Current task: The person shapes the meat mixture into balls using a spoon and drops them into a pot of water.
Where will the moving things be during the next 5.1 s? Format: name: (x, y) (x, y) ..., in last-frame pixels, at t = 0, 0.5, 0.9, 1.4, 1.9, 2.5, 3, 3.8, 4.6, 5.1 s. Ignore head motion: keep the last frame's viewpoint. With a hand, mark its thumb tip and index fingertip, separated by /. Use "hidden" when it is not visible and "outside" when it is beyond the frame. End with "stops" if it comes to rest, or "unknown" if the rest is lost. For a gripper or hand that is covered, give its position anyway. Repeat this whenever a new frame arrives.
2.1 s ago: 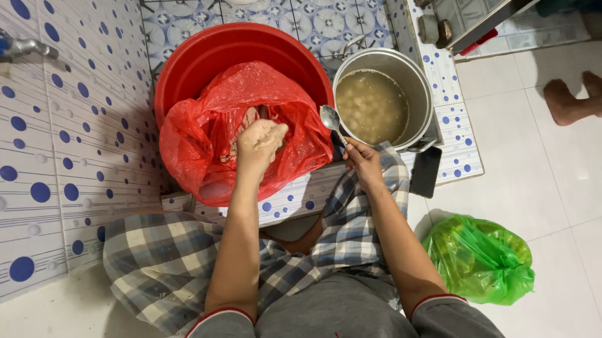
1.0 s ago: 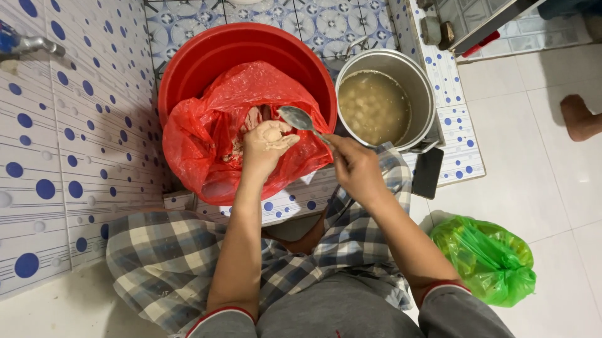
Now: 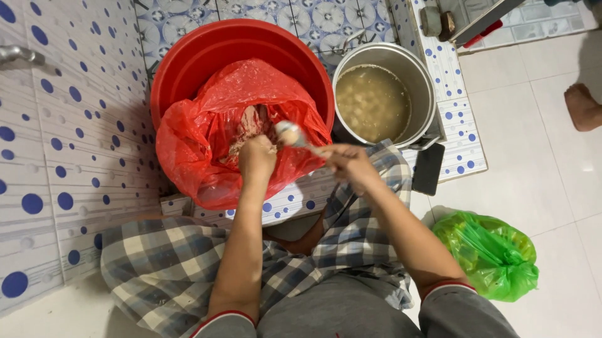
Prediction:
metal spoon: (305, 144) (376, 112) (375, 116) (366, 98) (362, 96) (363, 95) (365, 98) (371, 101) (350, 113) (346, 111)
lump of pale meat mixture: (249, 125) (249, 125) (249, 125) (255, 123) (252, 124) (249, 121) (248, 123) (251, 127) (223, 120) (232, 116)
left hand: (272, 149)/(271, 148) (268, 142)/(265, 143) (268, 139)/(259, 142) (262, 130)/(250, 129) (252, 130)/(243, 121) (245, 132)/(238, 124) (233, 148)/(227, 140) (241, 135)/(235, 131) (211, 106)/(204, 91) (242, 101)/(224, 102)
right hand: (324, 152)/(319, 146) (386, 122)/(381, 118) (385, 122)/(379, 120) (378, 111)/(373, 106) (373, 107)/(369, 104) (374, 107)/(369, 103) (377, 109)/(373, 106) (382, 110)/(376, 106) (363, 127)/(358, 122) (359, 124)/(354, 118)

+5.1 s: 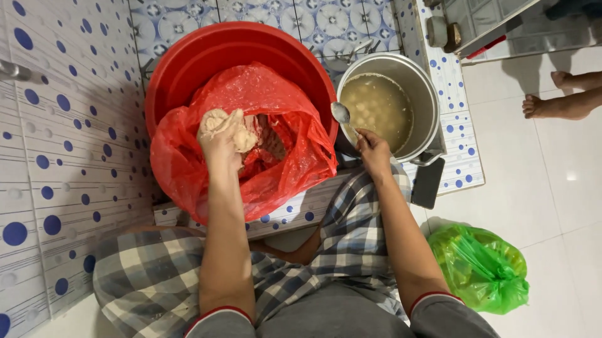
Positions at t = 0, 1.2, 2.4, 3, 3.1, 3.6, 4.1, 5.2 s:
metal spoon: (348, 123) (349, 122) (347, 123) (329, 112) (313, 113) (280, 118) (300, 139) (376, 140)
lump of pale meat mixture: (230, 131) (247, 131) (258, 136) (263, 137) (264, 138) (266, 140) (271, 145) (245, 147)
small pale meatball: hidden hidden (252, 125) (258, 121) (259, 122) (261, 125) (280, 129) hidden
left hand: (242, 114)/(222, 114) (231, 105)/(254, 121) (278, 127)/(267, 126) (281, 117)/(275, 114) (283, 119)/(274, 111) (279, 127)/(275, 127) (274, 131)/(274, 130) (260, 156)/(252, 157)
right hand: (361, 138)/(356, 131) (362, 137)/(357, 130) (360, 137)/(356, 130) (347, 129)/(340, 120) (333, 132)/(324, 122) (309, 135)/(295, 125) (321, 146)/(315, 142) (391, 145)/(386, 143)

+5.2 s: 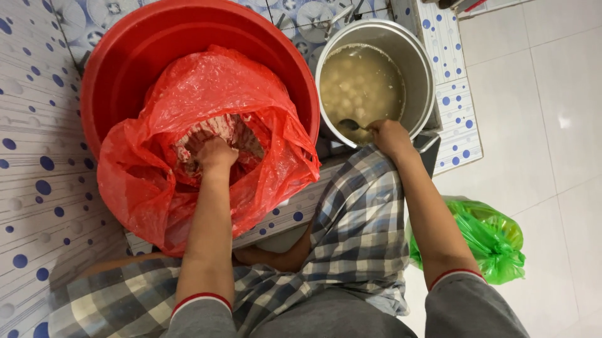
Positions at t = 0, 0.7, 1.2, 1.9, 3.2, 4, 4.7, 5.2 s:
metal spoon: (358, 127) (364, 108) (338, 106) (339, 102) (338, 104) (338, 104) (340, 101) (281, 148)
lump of pale meat mixture: (214, 144) (224, 150) (201, 160) (212, 161) (216, 173) (223, 166) (227, 177) (230, 177)
left hand: (232, 152)/(224, 153) (225, 133)/(221, 129) (210, 142)/(200, 140) (233, 147)/(222, 143) (229, 153)/(222, 165) (236, 146)/(237, 147) (243, 150)/(231, 157) (251, 157)/(240, 145)
right hand: (375, 132)/(369, 128) (376, 118)/(371, 114) (352, 124)/(349, 118) (351, 118)/(349, 112) (351, 119)/(349, 112) (351, 118)/(349, 112) (353, 119)/(351, 112) (309, 166)/(298, 157)

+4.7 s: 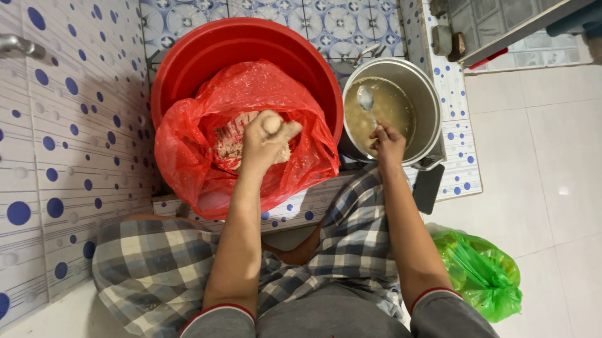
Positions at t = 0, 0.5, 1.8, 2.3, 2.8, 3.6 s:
metal spoon: (371, 110) (330, 119) (330, 147) (384, 134) (340, 149) (321, 179)
lump of pale meat mixture: (277, 144) (279, 144) (277, 147) (273, 145) (277, 145) (262, 142)
small pale meatball: (271, 123) (274, 126) (315, 134) hidden hidden hidden
left hand: (295, 122)/(283, 127) (300, 129)/(292, 119) (280, 132)/(279, 134) (282, 129)/(276, 136) (292, 121)/(270, 133) (262, 123)/(258, 127)
right hand: (380, 126)/(378, 121) (350, 138)/(343, 127) (355, 156)/(347, 152) (394, 141)/(390, 138) (360, 165)/(354, 153) (341, 189)/(332, 187)

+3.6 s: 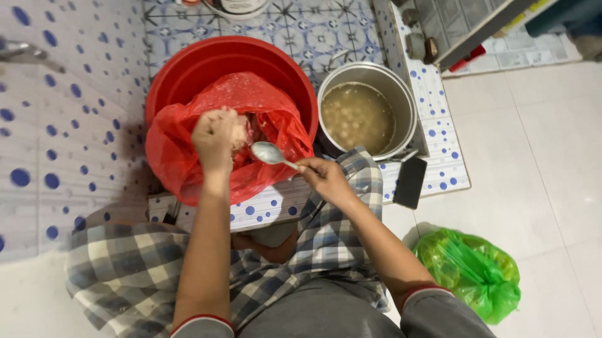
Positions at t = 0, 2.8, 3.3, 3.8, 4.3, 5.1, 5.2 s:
metal spoon: (283, 161) hidden (281, 152) (302, 134) (299, 138) stops
lump of pale meat mixture: (229, 131) (235, 132) (236, 132) (239, 133) (242, 136) (236, 132) (237, 133)
left hand: (227, 113)/(224, 117) (251, 116)/(236, 120) (245, 118)/(244, 113) (254, 122)/(244, 122) (254, 124)/(246, 126) (256, 123)/(247, 113) (254, 125)/(245, 120)
right hand: (302, 170)/(295, 168) (278, 289)/(259, 297) (297, 167)/(295, 177) (315, 150)/(310, 160) (313, 153)/(307, 164) stops

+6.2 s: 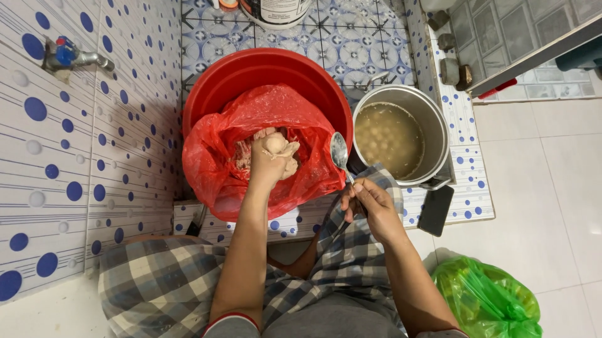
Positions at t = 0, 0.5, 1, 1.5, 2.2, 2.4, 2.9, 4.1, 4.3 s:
metal spoon: (345, 168) (326, 145) (301, 146) (305, 157) (396, 150) (389, 135) (322, 168) (327, 151) (327, 151)
small pale meatball: (275, 144) (277, 142) (278, 143) (288, 149) hidden hidden hidden hidden hidden
left hand: (295, 147)/(289, 149) (304, 145)/(293, 137) (294, 149)/(292, 149) (286, 150)/(287, 148) (289, 143)/(283, 149) (291, 143)/(281, 148) (296, 132)/(287, 127) (276, 128)/(283, 143) (296, 140)/(288, 139)
right hand: (357, 183)/(350, 193) (343, 165)/(339, 156) (321, 158)/(314, 152) (322, 165)/(315, 163) (401, 159)/(399, 156) (397, 149)/(394, 146) (341, 176)/(333, 174) (337, 164)/(332, 160) (338, 164)/(333, 160)

